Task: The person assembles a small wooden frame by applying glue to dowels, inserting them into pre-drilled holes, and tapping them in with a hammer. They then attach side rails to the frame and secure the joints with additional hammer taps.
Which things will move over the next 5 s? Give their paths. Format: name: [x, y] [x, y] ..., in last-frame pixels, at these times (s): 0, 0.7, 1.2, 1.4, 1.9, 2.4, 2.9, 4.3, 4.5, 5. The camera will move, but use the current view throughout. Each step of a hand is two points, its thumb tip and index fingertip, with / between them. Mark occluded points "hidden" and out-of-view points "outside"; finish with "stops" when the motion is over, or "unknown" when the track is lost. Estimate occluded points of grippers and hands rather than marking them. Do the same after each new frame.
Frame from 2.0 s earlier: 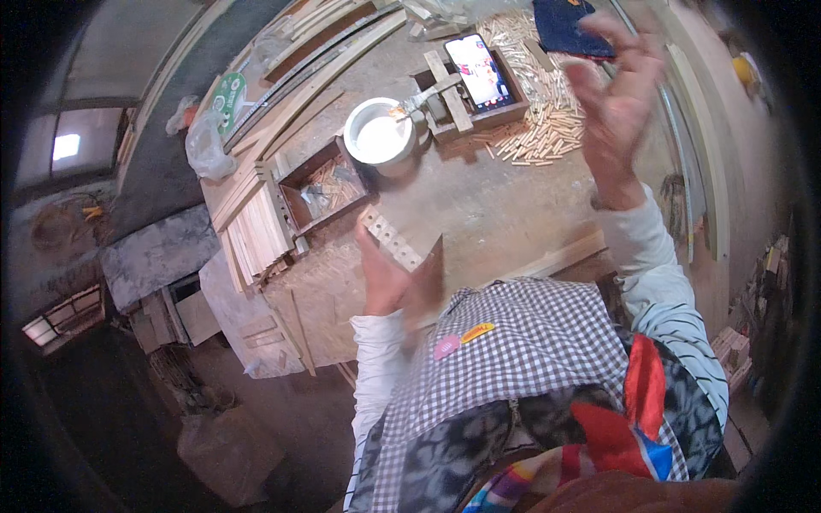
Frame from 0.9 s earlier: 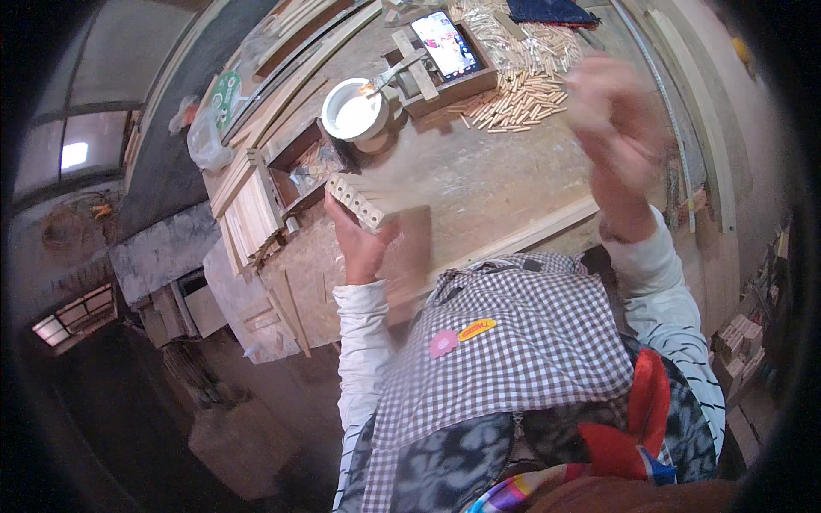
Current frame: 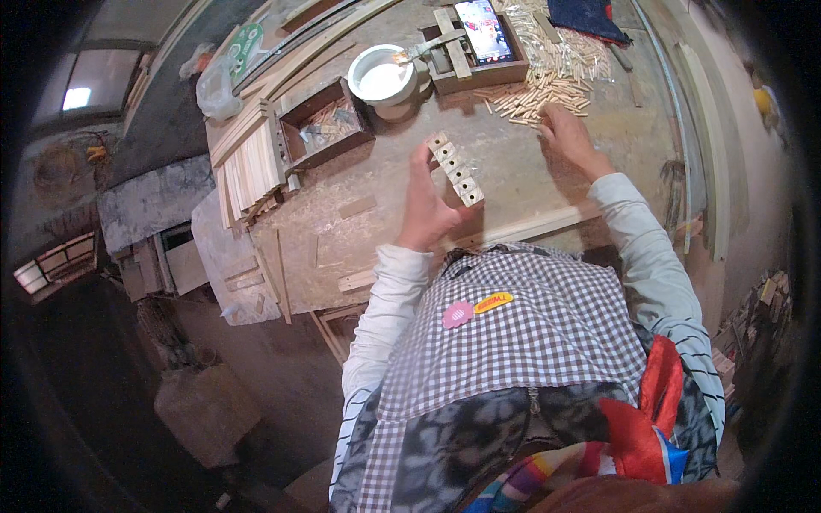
bundle of drilled wooden slats: [452, 180] [456, 177] [434, 194] [435, 193] [435, 192] [399, 143] [385, 134] [380, 131] [382, 133] [392, 139]
glue brush: [427, 46] [427, 48] [431, 45] [427, 43] [389, 43] [381, 62] [393, 44] [352, 82] [367, 80] [390, 52]
left hand: [482, 200]/[429, 142] [467, 206]/[429, 140] [472, 209]/[461, 148] [478, 207]/[469, 154] [483, 199]/[448, 146] [419, 155]/[378, 125] [399, 135]/[374, 107] [402, 151]/[360, 105] [405, 154]/[362, 105] [406, 177]/[375, 106]
right hand: [543, 124]/[545, 115] [452, 44]/[449, 34] [441, 44]/[443, 43] [437, 36]/[434, 40] [395, 37]/[404, 37] [381, 57]/[393, 54] [418, 20]/[414, 33] [398, 81]/[399, 82] [411, 56]/[407, 75] [414, 27]/[409, 48]

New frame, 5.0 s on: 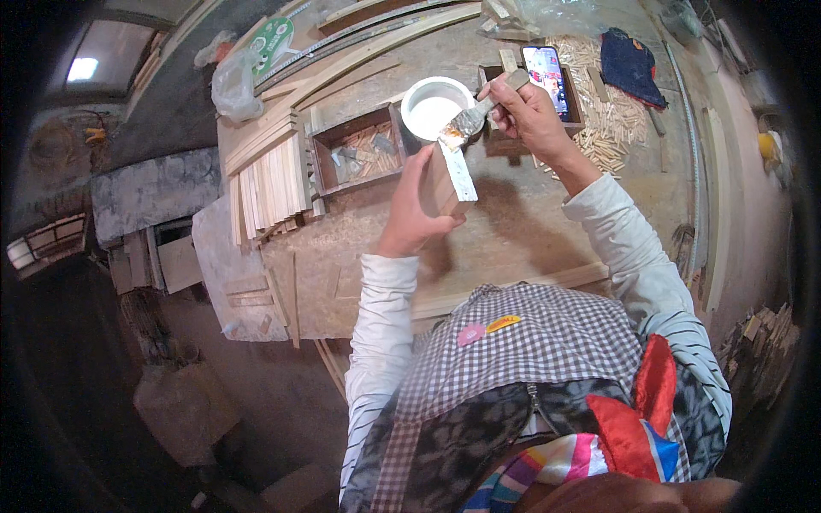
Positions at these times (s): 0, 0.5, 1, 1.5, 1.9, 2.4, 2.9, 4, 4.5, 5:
bundle of drilled wooden slats: [448, 183] [443, 184] [432, 187] [449, 196] [466, 208] [495, 218] [514, 230] [504, 227] stops
glue brush: [481, 110] [483, 145] [486, 88] [479, 89] stops
small wooden dowel: hidden hidden hidden hidden hidden [569, 155] [533, 192] [516, 179] [513, 177] [517, 183]
left hand: [458, 222]/[431, 146] [456, 215]/[422, 145] [455, 214]/[415, 147] [466, 228]/[433, 156] [485, 245]/[457, 169] [505, 255]/[482, 177] [512, 260]/[504, 188] [508, 255]/[491, 191] [509, 254]/[489, 188] [502, 252]/[492, 190]
right hand: [494, 83]/[480, 99] [488, 156]/[479, 147] [511, 83]/[509, 92] [606, 173]/[610, 169] [594, 174]/[597, 168] [575, 164]/[574, 160] [544, 190]/[544, 185] [582, 172]/[585, 165] [535, 189]/[528, 190] [527, 194]/[528, 197]

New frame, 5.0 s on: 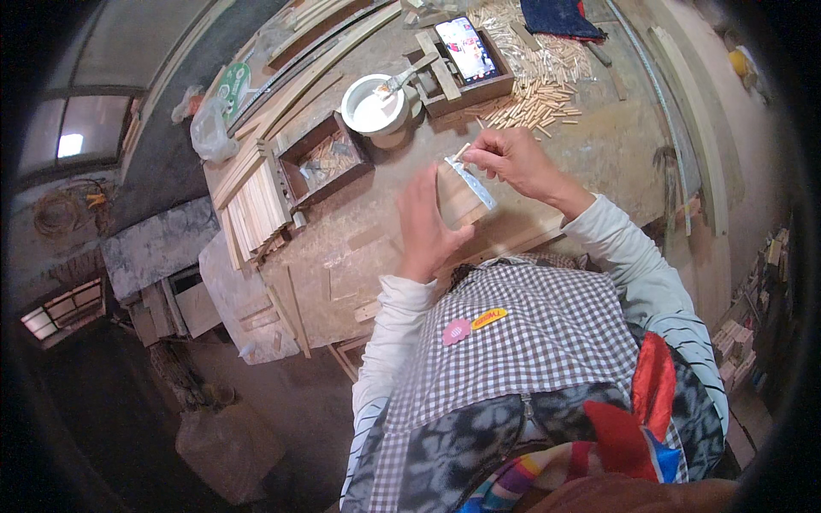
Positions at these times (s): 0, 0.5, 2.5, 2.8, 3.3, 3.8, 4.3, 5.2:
bundle of drilled wooden slats: [460, 198] [444, 195] [439, 189] [441, 191] [454, 196] [445, 194] [444, 190] [438, 192]
small wooden dowel: [460, 151] [439, 151] [430, 140] [432, 142] [450, 151] [439, 150] [435, 144] [431, 149]
small wooden dowel: [467, 162] [447, 156] [439, 144] [440, 146] [459, 157] [448, 154] [444, 148] [438, 154]
small wooden dowel: hidden hidden [457, 145] [447, 160] [465, 167] [455, 160] [451, 155] [446, 160]
small wooden dowel: hidden hidden hidden hidden hidden [522, 146] [456, 165] [455, 165]
left hand: [467, 225]/[435, 165] [455, 221]/[418, 168] [460, 217]/[412, 162] [458, 219]/[410, 163] [462, 219]/[426, 167] [458, 218]/[421, 168] [461, 216]/[416, 164] [454, 214]/[413, 170]
right hand: [466, 158]/[473, 161] [479, 82]/[488, 31] [471, 137]/[465, 138] [458, 150]/[454, 152] [470, 161]/[471, 159] [523, 149]/[524, 142] [465, 155]/[462, 159] [519, 144]/[524, 137]

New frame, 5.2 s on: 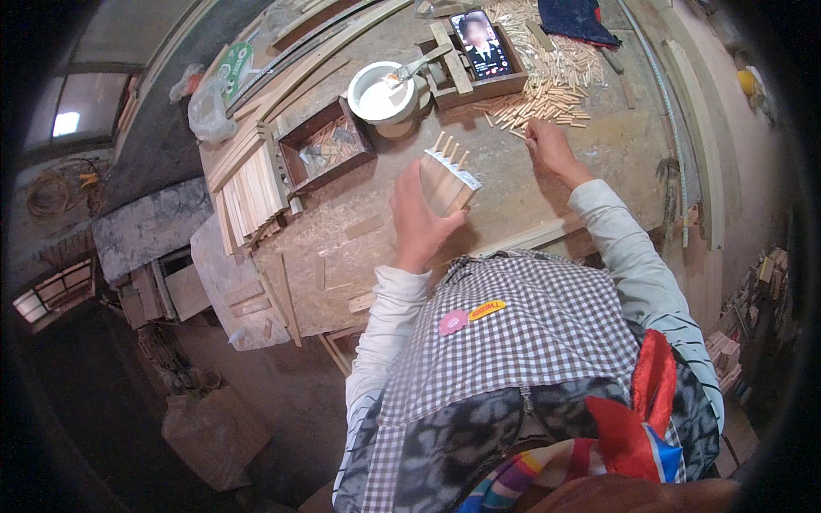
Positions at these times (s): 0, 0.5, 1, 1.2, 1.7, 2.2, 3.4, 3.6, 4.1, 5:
bundle of drilled wooden slats: [444, 186] [442, 184] [440, 181] [446, 184] [437, 183] [433, 182] [427, 182] [435, 181] [469, 196] [468, 194]
claw hammer: [668, 196] [668, 196] [668, 196] [668, 196] [668, 196] [668, 196] [669, 200] [674, 197] [609, 126] [575, 160]
small wooden dowel: [439, 141] [435, 138] [432, 134] [441, 140] [431, 141] [422, 137] [409, 125] [417, 132] hidden hidden
small wooden dowel: [446, 146] [442, 143] [440, 139] [449, 145] [438, 145] [430, 141] [414, 131] [421, 140] hidden hidden
small wooden dowel: [454, 153] [450, 148] [448, 145] [457, 152] [446, 151] [437, 145] [420, 139] [425, 149] hidden hidden
small wooden dowel: [463, 159] [459, 154] [458, 152] [467, 159] [455, 157] [448, 151] [429, 149] [432, 161] hidden hidden
small wooden dowel: hidden [517, 134] [467, 163] [474, 171] [463, 162] [456, 156] [437, 157] [439, 172] hidden hidden
small wooden dowel: hidden hidden hidden hidden [515, 133] [498, 130] [446, 167] [446, 184] hidden hidden
left hand: [459, 209]/[419, 161] [461, 208]/[417, 159] [460, 205]/[414, 155] [460, 208]/[420, 158] [453, 207]/[413, 161] [453, 205]/[408, 160] [456, 201]/[393, 134] [465, 208]/[411, 132] [485, 228]/[455, 152] [483, 221]/[457, 156]
right hand: [527, 142]/[532, 135] [519, 140]/[523, 134] [471, 152]/[472, 159] [474, 163]/[478, 168] [518, 135]/[522, 129] [499, 139]/[499, 135] [660, 212]/[682, 216] [654, 210]/[661, 213] [592, 142]/[598, 131] [572, 183]/[564, 152]

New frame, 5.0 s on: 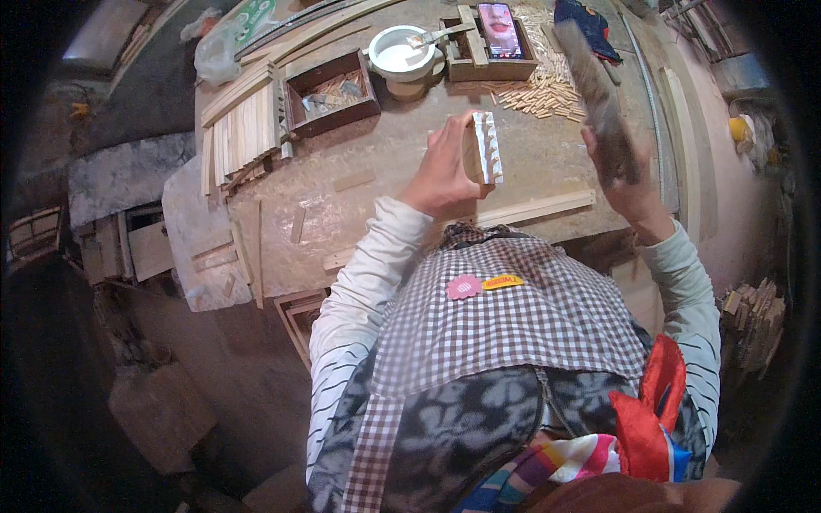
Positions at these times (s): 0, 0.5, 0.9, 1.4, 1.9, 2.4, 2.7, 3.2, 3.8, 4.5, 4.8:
bundle of drilled wooden slats: [480, 153] [478, 150] [475, 152] [477, 149] [489, 152] [463, 130] [404, 121] [378, 126] [391, 111] [365, 112] [360, 113]
glue brush: [439, 35] [439, 35] [439, 35] [439, 35] [439, 35] [439, 35] [439, 35] [445, 33] [419, 46] [424, 19] [430, 34]
claw hammer: [603, 113] [549, 138] [549, 164] [553, 153] [597, 140] [639, 161] [648, 84] stops
left hand: [490, 183]/[475, 114] [492, 180]/[476, 110] [491, 185]/[476, 110] [492, 186]/[478, 107] [498, 189]/[482, 109] [492, 163]/[442, 96] [429, 131]/[390, 88] [404, 144]/[356, 109] [418, 125]/[359, 91] [411, 108]/[367, 53] [409, 108]/[364, 53]
right hand: [586, 153]/[584, 119] [581, 148]/[568, 121] [594, 164]/[575, 137] [591, 157]/[576, 134] [603, 167]/[608, 143] [622, 160]/[637, 151] [496, 58]/[504, 31] [461, 26]/[461, 16] [412, 40]/[417, 39] [425, 2]/[421, 17] [420, 20]/[426, 33]

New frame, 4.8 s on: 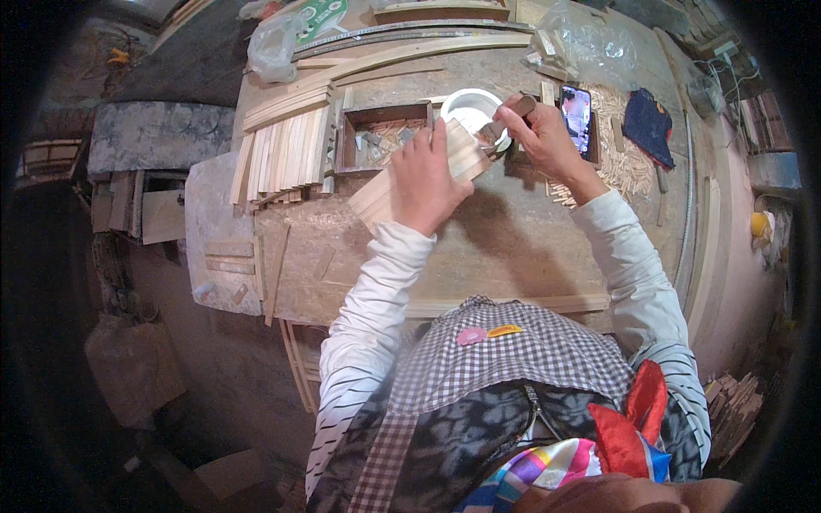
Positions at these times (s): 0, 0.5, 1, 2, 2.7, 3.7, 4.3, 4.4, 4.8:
bundle of drilled wooden slats: [421, 177] [411, 176] [422, 173] [454, 209] [417, 189] [472, 250] [451, 211] [448, 209] [453, 202]
glue brush: [503, 123] [502, 133] [510, 134] [510, 125] [523, 108] [523, 108] [516, 111] [518, 116] [494, 111]
left hand: [464, 182]/[439, 121] [459, 180]/[441, 121] [462, 184]/[433, 122] [446, 174]/[477, 164] [366, 154]/[407, 132] [486, 276]/[485, 190] [465, 239]/[436, 177] [464, 237]/[434, 176] [471, 230]/[440, 169]
right hand: [501, 110]/[498, 120] [500, 121]/[501, 125] [514, 122]/[512, 126] [526, 120]/[509, 121] [509, 156]/[513, 151] [488, 272]/[488, 218] [536, 118]/[531, 100] [533, 118]/[531, 102] [496, 106]/[498, 107]

